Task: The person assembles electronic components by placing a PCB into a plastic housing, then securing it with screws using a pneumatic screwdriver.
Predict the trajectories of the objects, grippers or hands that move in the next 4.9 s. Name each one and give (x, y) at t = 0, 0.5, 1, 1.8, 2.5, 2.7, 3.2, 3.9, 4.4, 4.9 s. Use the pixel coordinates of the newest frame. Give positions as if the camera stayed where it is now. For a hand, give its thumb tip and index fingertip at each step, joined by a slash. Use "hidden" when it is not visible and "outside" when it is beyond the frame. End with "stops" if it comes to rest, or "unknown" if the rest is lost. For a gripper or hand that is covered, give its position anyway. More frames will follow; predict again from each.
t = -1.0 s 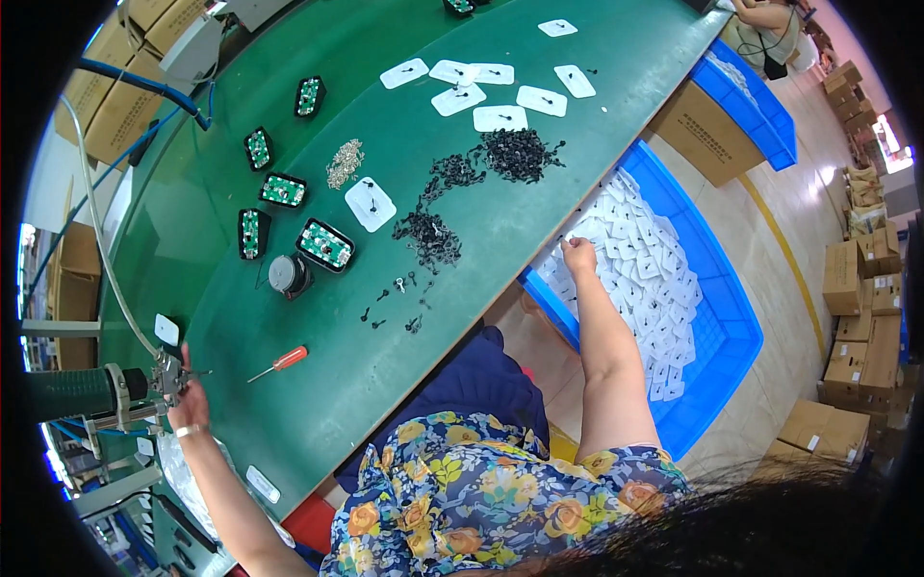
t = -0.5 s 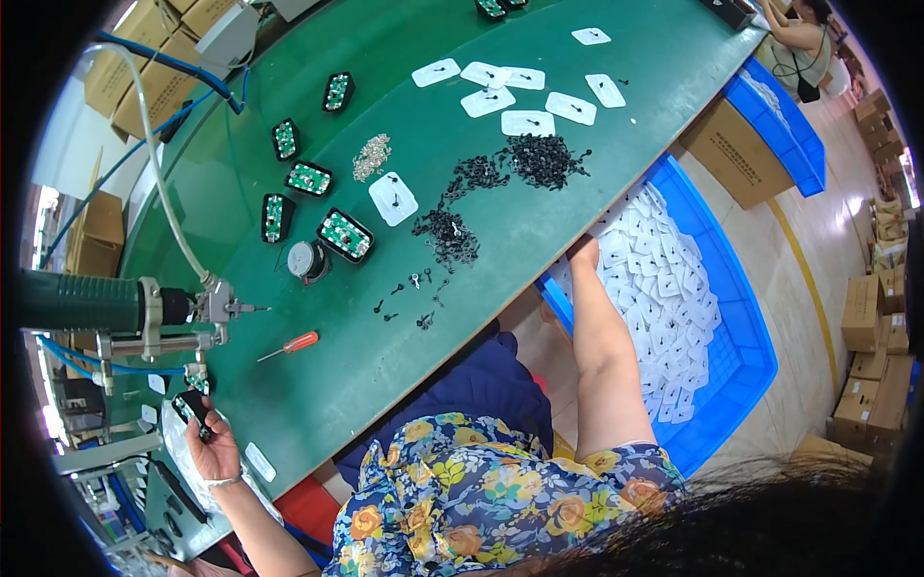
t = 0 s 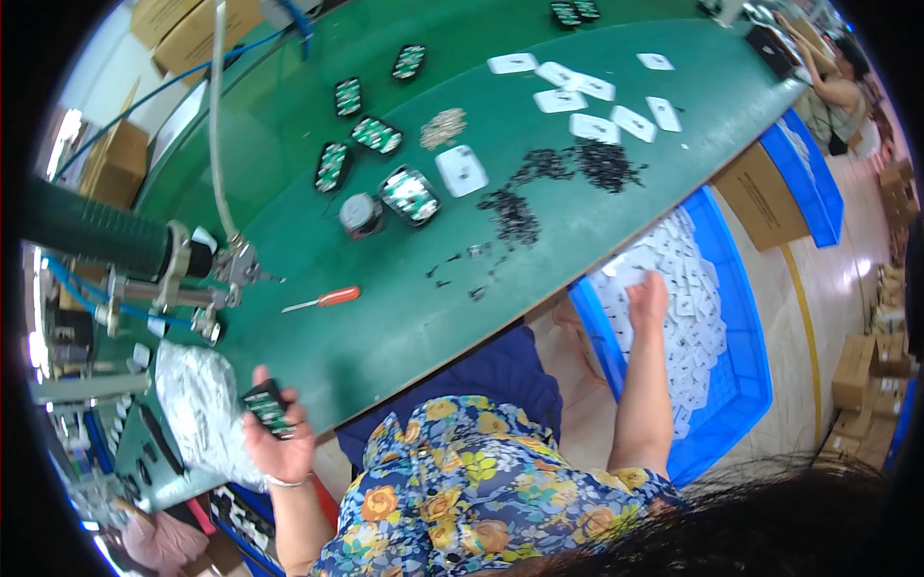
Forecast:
black plastic housing with circuit board: (269, 408) (333, 380) (325, 370) (320, 371) hidden hidden hidden (314, 401) (311, 396) (309, 393)
white plastic cover plate: (630, 268) (384, 360) (364, 362) (334, 365) (314, 401) (316, 404) (334, 394) (325, 396) (324, 391) (318, 381)
green pneumatic screwdriver: (127, 242) (127, 242) (127, 242) (127, 242) (127, 242) (142, 145) (126, 370) (126, 393) (137, 391) (142, 389)
left hand: (253, 421)/(265, 376) (362, 397)/(316, 353) (358, 375)/(299, 345) (353, 385)/(310, 343) (311, 395)/(306, 367) (311, 397)/(308, 371) (326, 384)/(329, 363) (318, 386)/(322, 364) (315, 380)/(322, 362) (303, 379)/(316, 355)
right hand: (651, 269)/(647, 268) (437, 327)/(390, 329) (378, 353)/(335, 338) (363, 384)/(344, 346) (255, 333)/(251, 229) (104, 257)/(125, 144) (95, 432)/(62, 295) (84, 432)/(54, 328) (109, 446)/(69, 351) (81, 426)/(65, 300)

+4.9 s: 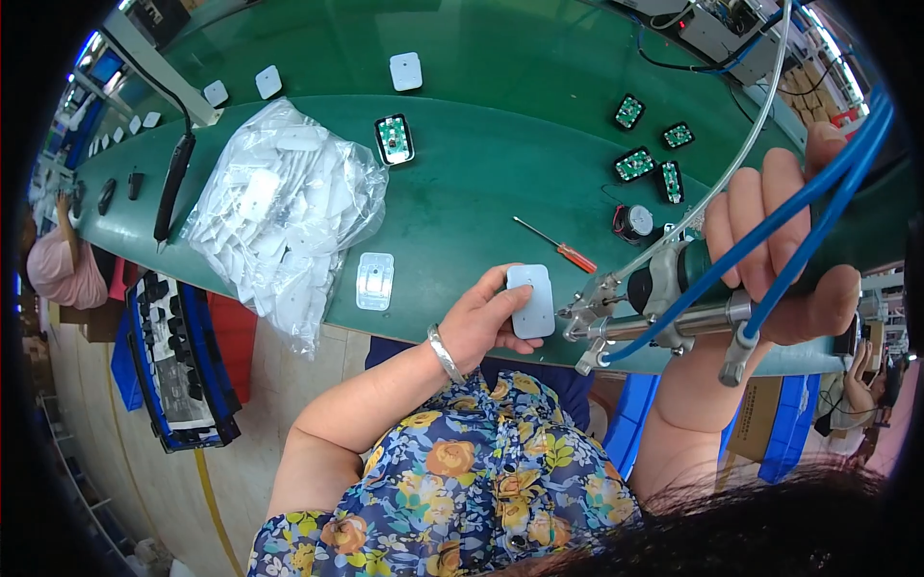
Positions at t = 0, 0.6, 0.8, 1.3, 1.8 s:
white plastic cover plate: (530, 300) (540, 299) (540, 294) (550, 304) (549, 305)
green pneumatic screwdriver: (751, 260) (745, 271) (744, 257) (758, 291) (746, 294)
left hand: (532, 290)/(537, 276) (536, 286)/(549, 274) (535, 279)/(545, 267) (546, 294)/(556, 278) (549, 298)/(555, 280)
right hand: (859, 292)/(799, 93) (848, 343)/(826, 125) (843, 326)/(804, 135) (865, 343)/(826, 123) (843, 388)/(853, 180)

